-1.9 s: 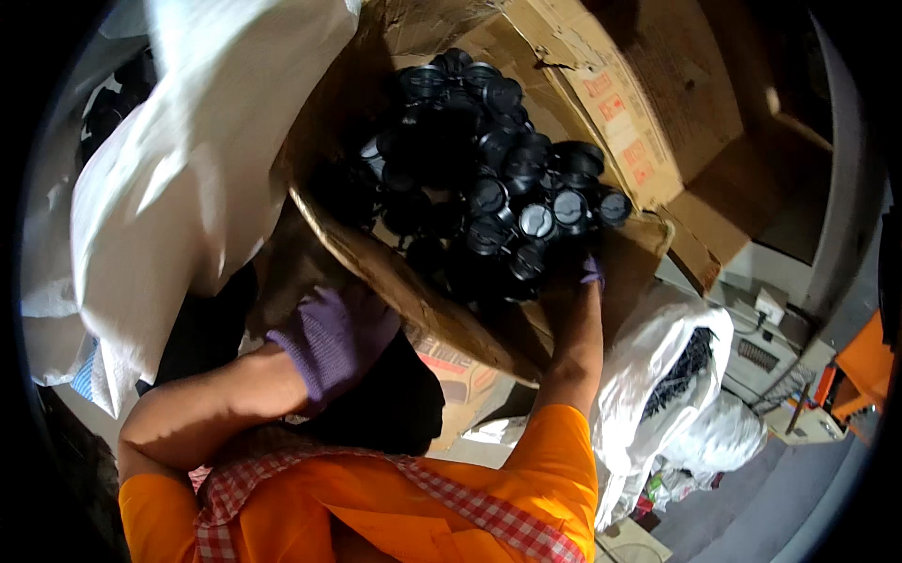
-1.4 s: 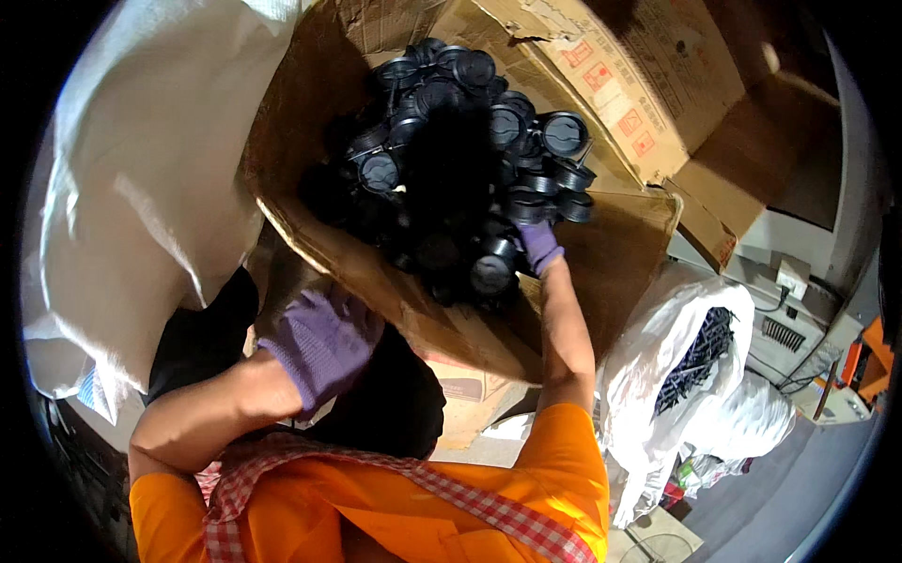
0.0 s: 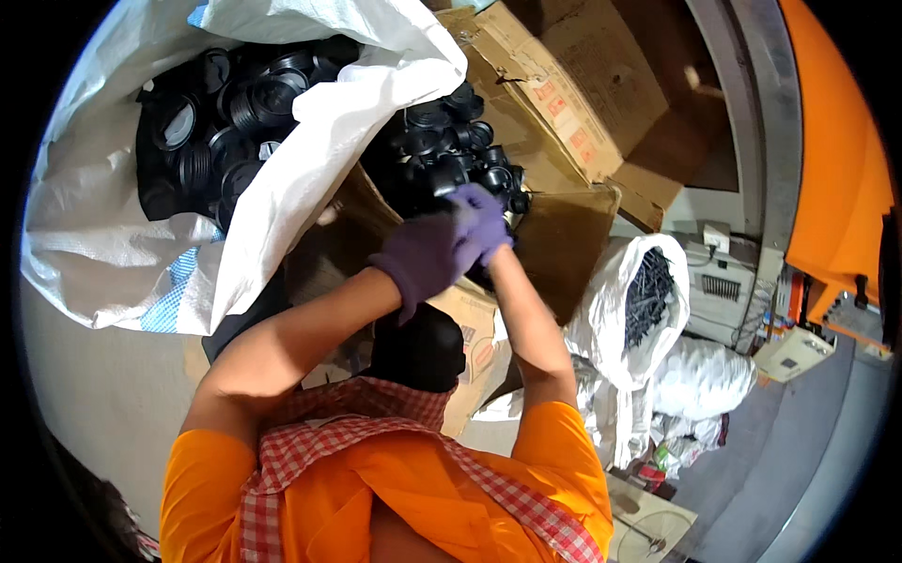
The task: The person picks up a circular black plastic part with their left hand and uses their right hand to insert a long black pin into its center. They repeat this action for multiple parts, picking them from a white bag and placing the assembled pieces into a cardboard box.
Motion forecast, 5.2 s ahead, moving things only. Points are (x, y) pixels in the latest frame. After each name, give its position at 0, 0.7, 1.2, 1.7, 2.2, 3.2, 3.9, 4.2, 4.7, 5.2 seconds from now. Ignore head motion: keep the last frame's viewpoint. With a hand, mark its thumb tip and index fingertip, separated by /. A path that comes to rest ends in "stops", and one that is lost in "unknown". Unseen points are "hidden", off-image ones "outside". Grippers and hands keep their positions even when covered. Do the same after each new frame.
black round plastic lid: hidden (456, 213) (473, 280) (428, 300) (396, 255) (414, 207) (397, 263) (410, 224) (282, 127) hidden
black plastic lids on a stem: hidden hidden hidden hidden hidden (493, 193) (461, 319) (466, 271) hidden hidden
bunch of long black plastic pins: hidden (513, 228) (506, 312) (503, 322) hidden hidden (468, 276) hidden hidden hidden
left hand: (465, 250)/(466, 235) (451, 214)/(454, 182) (474, 277)/(481, 262) (418, 291)/(436, 283) (390, 267)/(431, 245) (416, 207)/(429, 196) (399, 264)/(418, 247) (416, 229)/(439, 220) (292, 167)/(253, 95) (436, 262)/(473, 236)
right hand: (453, 197)/(451, 197) (485, 251)/(550, 210) (490, 305)/(503, 298) (446, 359)/(442, 357) (450, 192)/(447, 171) (488, 264)/(507, 240) (430, 316)/(416, 302) (491, 235)/(484, 225) (489, 201)/(492, 194) (452, 195)/(456, 195)

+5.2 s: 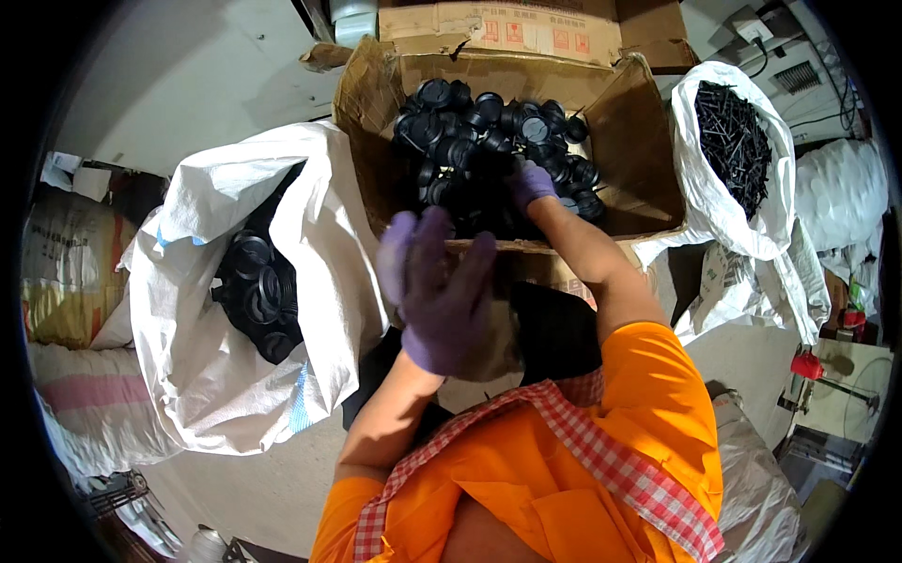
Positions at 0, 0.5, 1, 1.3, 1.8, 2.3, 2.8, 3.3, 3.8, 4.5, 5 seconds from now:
black round plastic lid: hidden (453, 199) (451, 226) (450, 233) (453, 258) (326, 300) hidden hidden hidden hidden hidden
black round plastic lid: hidden hidden hidden hidden hidden hidden hidden (441, 219) (449, 250) (455, 249) (448, 277)
bunch of long black plastic pins: hidden hidden hidden hidden hidden hidden hidden hidden (500, 242) (545, 197) (650, 175)
left hand: (477, 266)/(479, 229) (473, 219)/(488, 206) (470, 235)/(461, 204) (455, 242)/(444, 212) (445, 261)/(466, 230) (355, 298)/(300, 286) (462, 257)/(451, 223) (440, 224)/(440, 191) (447, 250)/(442, 215) (434, 247)/(459, 214) (449, 294)/(449, 270)
right hand: (507, 174)/(513, 170) (496, 232)/(499, 212) (481, 254)/(476, 234) (478, 269)/(482, 248) (512, 222)/(499, 227) (487, 131)/(484, 126) (436, 195)/(439, 191) (497, 223)/(489, 199) (485, 267)/(474, 238) (495, 220)/(481, 207) (641, 158)/(644, 145)

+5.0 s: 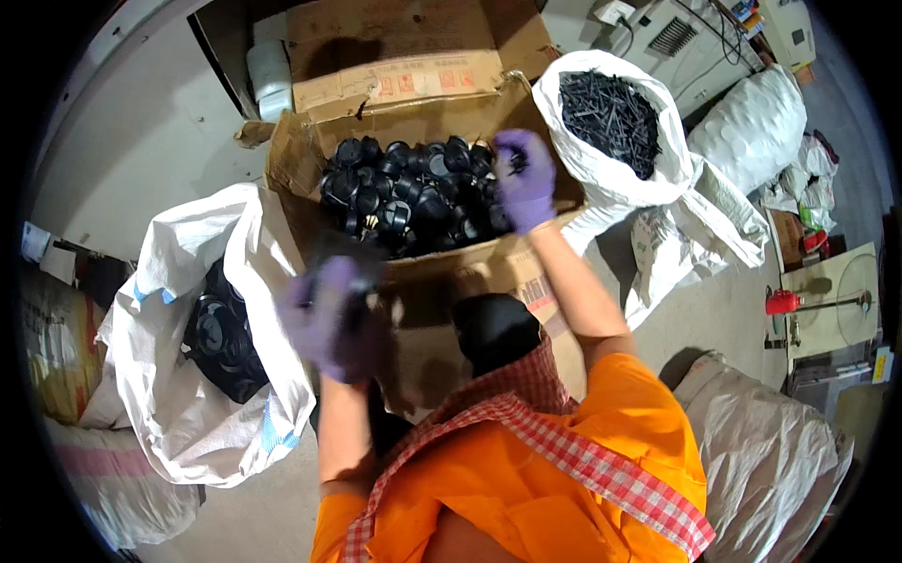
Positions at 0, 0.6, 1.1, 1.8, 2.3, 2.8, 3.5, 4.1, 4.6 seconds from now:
black round plastic lid: hidden hidden hidden (389, 260) (418, 291) (398, 267) hidden hidden hidden
black round plastic lid: hidden hidden hidden hidden hidden hidden hidden (402, 217) (388, 265)
left hand: (355, 290)/(341, 262) (390, 251)/(374, 221) (407, 263)/(400, 249) (393, 260)/(412, 227) (414, 282)/(421, 257) (394, 267)/(393, 236) (260, 240)/(197, 243) (417, 232)/(412, 219) (391, 262)/(406, 246)
right hand: (504, 150)/(503, 138) (516, 114)/(511, 92) (476, 231)/(470, 223) (440, 229)/(442, 197) (434, 268)/(432, 258) (408, 197)/(397, 215) (468, 219)/(457, 206) (440, 224)/(433, 225) (435, 269)/(420, 250)

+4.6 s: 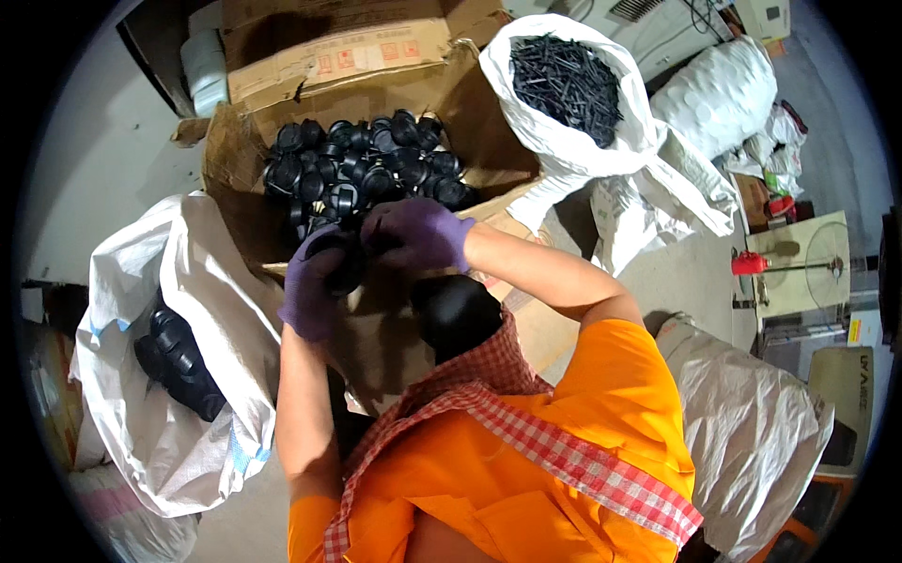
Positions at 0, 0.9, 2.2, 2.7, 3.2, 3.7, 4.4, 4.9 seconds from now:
black round plastic lid: hidden hidden hidden hidden (336, 213) (340, 218) (357, 235) (124, 345)
left hand: (338, 257)/(352, 238) (343, 260)/(333, 223) (375, 248)/(356, 229) (391, 262)/(381, 244) (339, 216)/(312, 199) (336, 223)/(321, 192) (341, 264)/(354, 213) (139, 324)/(103, 323)
right hand: (385, 260)/(368, 240) (329, 196)/(322, 203) (435, 178)/(425, 172) (396, 229)/(409, 227) (370, 215)/(360, 215) (386, 217)/(360, 177) (367, 163)/(370, 178) (414, 165)/(415, 157)

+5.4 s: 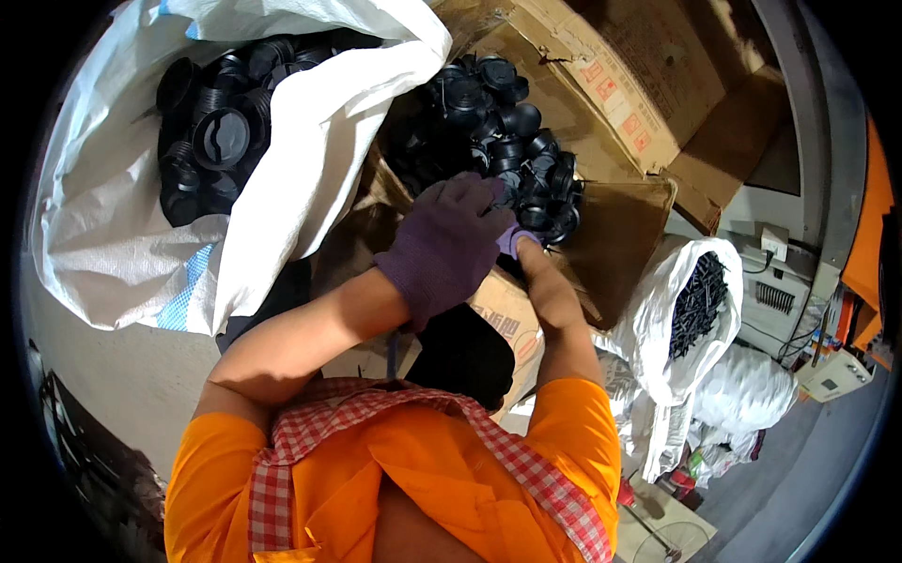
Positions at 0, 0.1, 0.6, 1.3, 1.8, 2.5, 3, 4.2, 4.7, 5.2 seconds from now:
black round plastic lid: hidden hidden (491, 189) (462, 210) (434, 140) hidden hidden hidden hidden hidden
black round plastic lid: hidden hidden hidden hidden hidden hidden (484, 216) (506, 233) hidden hidden
left hand: (485, 243)/(506, 213) (479, 243)/(499, 214) (487, 205)/(492, 157) (477, 237)/(517, 205) (424, 229)/(417, 165) (485, 257)/(487, 216) (484, 210)/(489, 178) (476, 251)/(521, 218) (422, 191)/(425, 128) (469, 182)/(441, 150)
right hand: (484, 233)/(492, 231) (486, 229)/(493, 227) (543, 247)/(543, 223) (513, 275)/(513, 269) (548, 185)/(552, 174) (499, 208)/(499, 198) (562, 250)/(573, 225) (522, 173)/(528, 161) (467, 189)/(466, 167) (507, 208)/(518, 204)

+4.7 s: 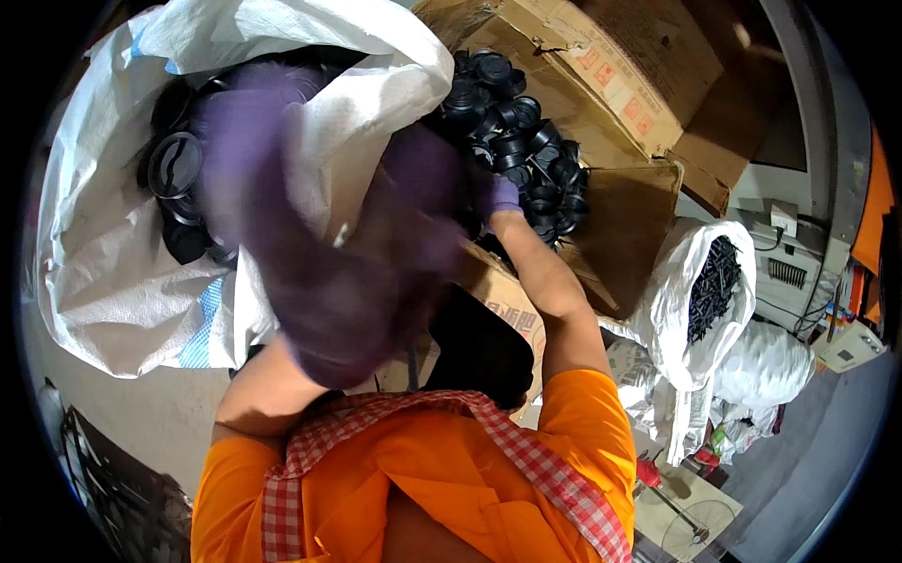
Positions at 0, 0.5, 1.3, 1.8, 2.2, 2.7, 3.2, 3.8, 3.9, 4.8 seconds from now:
black round plastic lid: hidden hidden hidden hidden (486, 180) (414, 419) (408, 486) (344, 451) (373, 432) hidden
bunch of long black plastic pins: hidden hidden hidden hidden hidden (555, 414) (483, 447) (503, 482) (573, 456) hidden
left hand: (439, 221)/(440, 159) (482, 190)/(451, 157) (496, 292)/(506, 274) (515, 262)/(519, 241) (496, 158)/(489, 136) (422, 455)/(455, 376) (394, 502)/(460, 499) (375, 449)/(402, 438) (399, 437)/(431, 418) (134, 182)/(89, 118)
right hand: (478, 190)/(476, 168) (522, 211)/(532, 205) (521, 204)/(520, 208) (454, 190)/(446, 173) (497, 224)/(496, 199) (544, 408)/(566, 385) (451, 463)/(454, 452) (461, 519)/(441, 506) (517, 488)/(496, 486) (715, 288)/(738, 288)

